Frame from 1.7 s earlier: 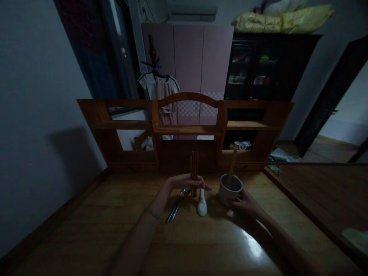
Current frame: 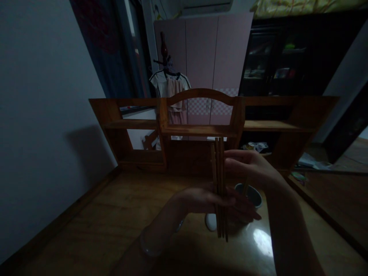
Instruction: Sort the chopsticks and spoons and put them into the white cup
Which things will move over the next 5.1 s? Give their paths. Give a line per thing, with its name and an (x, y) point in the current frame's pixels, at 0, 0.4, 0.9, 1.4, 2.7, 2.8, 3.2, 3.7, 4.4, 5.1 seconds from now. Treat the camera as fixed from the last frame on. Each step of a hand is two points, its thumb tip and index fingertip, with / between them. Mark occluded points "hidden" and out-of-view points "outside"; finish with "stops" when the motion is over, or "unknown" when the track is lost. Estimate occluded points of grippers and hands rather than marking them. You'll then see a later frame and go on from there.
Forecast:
pair of dark brown chopsticks: (222, 188) (227, 193) (220, 193) (221, 169) (218, 166) (219, 167) (213, 177) (210, 169) (210, 185) (205, 177)
pair of light wooden chopsticks: (217, 189) (222, 193) (215, 193) (215, 169) (212, 167) (213, 168) (207, 175) (205, 169) (203, 184) (200, 183)
left hand: (238, 202)/(258, 212) (243, 212)/(267, 218) (213, 172)/(216, 164) (216, 178)/(217, 164) (212, 178)/(215, 166) (212, 179)/(216, 166) (207, 183)/(224, 173) (198, 166)/(207, 150) (211, 178)/(210, 181) (210, 183)/(209, 177)
right hand: (225, 159)/(218, 154) (218, 175)/(214, 175) (212, 186)/(206, 183) (206, 184)/(203, 186) (204, 183)/(201, 185) (203, 183)/(200, 185) (205, 176)/(202, 183) (203, 177)/(197, 173) (213, 155)/(208, 157) (209, 155)/(205, 158)

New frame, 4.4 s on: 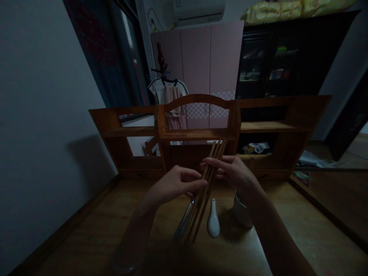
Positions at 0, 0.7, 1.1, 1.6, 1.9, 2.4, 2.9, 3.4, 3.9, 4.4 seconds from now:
pair of dark brown chopsticks: (207, 189) (203, 182) (204, 182) (199, 197) (193, 207) (188, 215) (191, 219) (200, 235) (204, 241) (228, 271)
pair of light wooden chopsticks: (201, 189) (200, 188) (200, 190) (194, 214) (184, 232) (175, 241) (173, 242) (182, 263) (187, 268) (185, 270)
left hand: (208, 183)/(207, 186) (208, 188)/(208, 182) (211, 190)/(209, 185) (205, 212)/(199, 203) (198, 234)/(195, 218) (190, 240)/(191, 225) (184, 225)/(187, 217) (184, 227)/(186, 219) stops
right hand: (209, 160)/(205, 161) (206, 160)/(202, 162) (209, 179)/(207, 169) (217, 201)/(209, 197) (201, 210)/(193, 204) (194, 215)/(187, 209) (188, 229)/(185, 215) (190, 238)/(186, 224) (192, 242)/(187, 227) (202, 258)/(197, 237)

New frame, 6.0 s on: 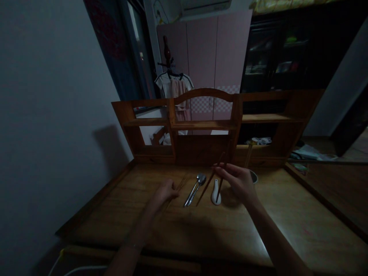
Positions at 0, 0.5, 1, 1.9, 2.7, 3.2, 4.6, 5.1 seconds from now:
pair of dark brown chopsticks: (219, 173) (210, 181) (208, 186) (221, 188) (281, 163) (268, 162) (266, 168) (265, 168)
left hand: (180, 192)/(177, 189) (206, 193)/(205, 191) (208, 198)/(208, 194) (217, 205)/(219, 204) (196, 212)/(195, 227) (189, 211)/(190, 215) (191, 212)/(190, 212) (177, 211)/(175, 199)
right hand: (219, 169)/(216, 165) (209, 182)/(206, 175) (205, 189)/(202, 184) (220, 194)/(217, 192) (287, 159)/(287, 161) (262, 165)/(263, 171) (264, 171)/(266, 167) unknown

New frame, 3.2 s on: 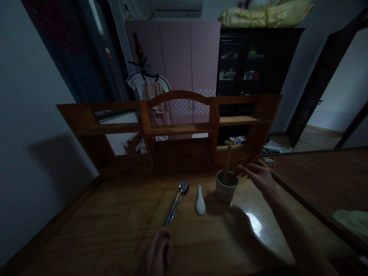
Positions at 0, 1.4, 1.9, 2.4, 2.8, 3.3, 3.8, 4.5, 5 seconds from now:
pair of light wooden chopsticks: (155, 214) (155, 214) (151, 217) (153, 215) (192, 205) (180, 211) (172, 215) (184, 209) (197, 209)
left hand: (169, 234)/(171, 237) (172, 234)/(172, 233) (156, 235)/(153, 219) (153, 231)/(152, 231) (178, 236)/(182, 229) (177, 240)/(180, 234) (175, 242)/(179, 238) (176, 241)/(180, 239) (178, 241)/(181, 242)

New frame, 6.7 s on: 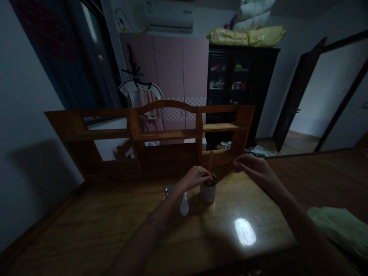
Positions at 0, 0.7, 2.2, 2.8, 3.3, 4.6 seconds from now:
pair of light wooden chopsticks: (225, 171) (223, 174) (227, 172) (222, 171) (219, 167) (218, 160)
left hand: (213, 179)/(213, 180) (214, 182)/(215, 182) (216, 183)/(216, 184) (216, 185)/(218, 186) (216, 186)/(218, 187) (217, 169)/(215, 171)
right hand: (236, 165)/(235, 164) (226, 171)/(228, 172) (228, 176)/(234, 167) (221, 172)/(219, 170) (219, 171)/(216, 169) (219, 178)/(219, 175)

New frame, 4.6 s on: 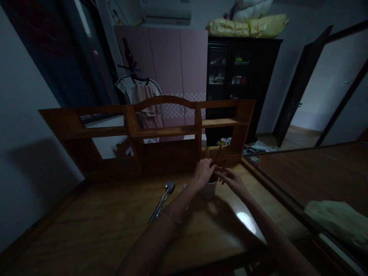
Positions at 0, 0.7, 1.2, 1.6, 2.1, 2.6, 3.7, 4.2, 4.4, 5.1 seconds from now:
pair of light wooden chopsticks: (217, 156) (215, 157) (215, 159) (215, 159) (214, 159) (213, 160) stops
pair of pale bamboo chopsticks: (207, 155) (206, 155) (206, 155) (206, 155) (205, 155) (205, 156) (205, 163) stops
left hand: (216, 165)/(214, 167) (215, 165)/(212, 167) (214, 168)/(212, 168) (212, 169)/(211, 167) (213, 169)/(212, 168) (210, 166)/(210, 158) (192, 162)/(190, 166) (166, 190)/(166, 188) (165, 189)/(162, 190) (166, 192)/(163, 195)

